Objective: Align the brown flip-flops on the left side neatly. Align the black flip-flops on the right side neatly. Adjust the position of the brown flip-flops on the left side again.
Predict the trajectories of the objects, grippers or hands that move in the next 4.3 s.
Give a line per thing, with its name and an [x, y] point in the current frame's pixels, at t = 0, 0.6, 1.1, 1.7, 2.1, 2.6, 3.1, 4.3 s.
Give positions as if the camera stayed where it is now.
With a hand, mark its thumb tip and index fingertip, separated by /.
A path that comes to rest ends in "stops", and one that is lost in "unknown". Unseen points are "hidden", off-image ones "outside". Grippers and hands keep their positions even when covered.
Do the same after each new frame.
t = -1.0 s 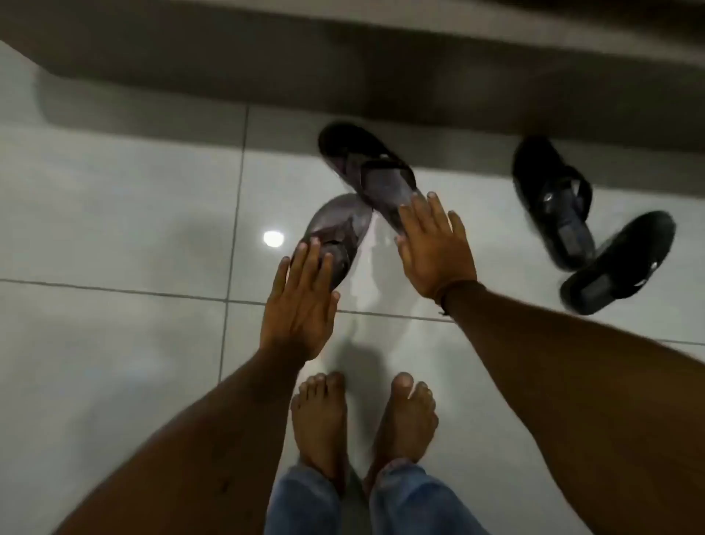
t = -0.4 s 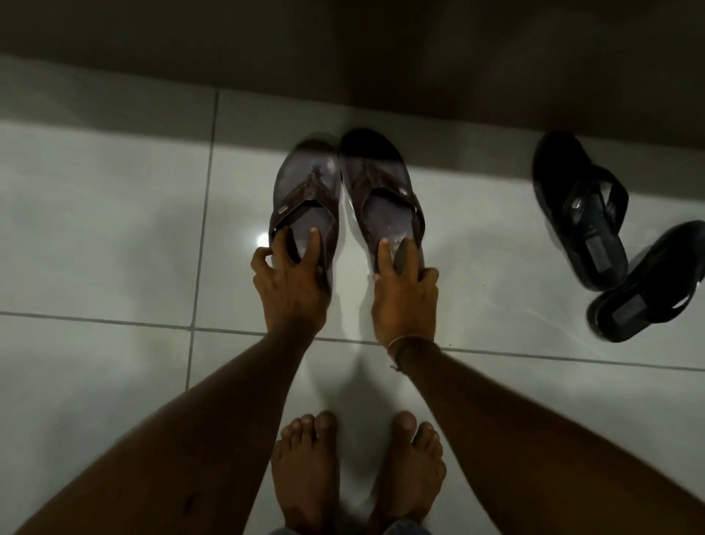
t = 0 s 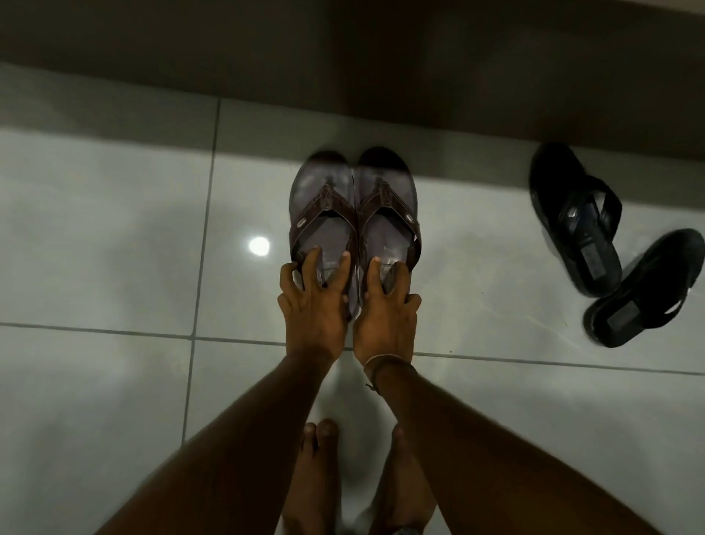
brown flip-flop (left foot): [323, 232] [324, 239] [324, 239] [324, 239] [324, 239] [324, 239] [320, 244] [315, 253]
brown flip-flop (right foot): [388, 226] [387, 237] [387, 237] [387, 237] [387, 237] [387, 237] [384, 237] [379, 260]
black flip-flop (left foot): [576, 218] [576, 218] [578, 221] [585, 241] [589, 253] [579, 252] stops
black flip-flop (right foot): [648, 288] [648, 288] [665, 290] [639, 252] [647, 253] [639, 252] stops
left hand: [354, 300]/[339, 254] [446, 308]/[447, 264] [601, 284]/[613, 249] [585, 307]/[594, 283] [582, 320]/[596, 298] [340, 319]/[322, 291] [320, 307]/[306, 261] [313, 310]/[299, 275]
right hand: [363, 307]/[380, 257] [489, 330]/[516, 300] [632, 320]/[656, 304] [638, 307]/[642, 269] [657, 302]/[667, 269] [425, 307]/[426, 280] [386, 294]/[394, 260] [380, 318]/[393, 280]

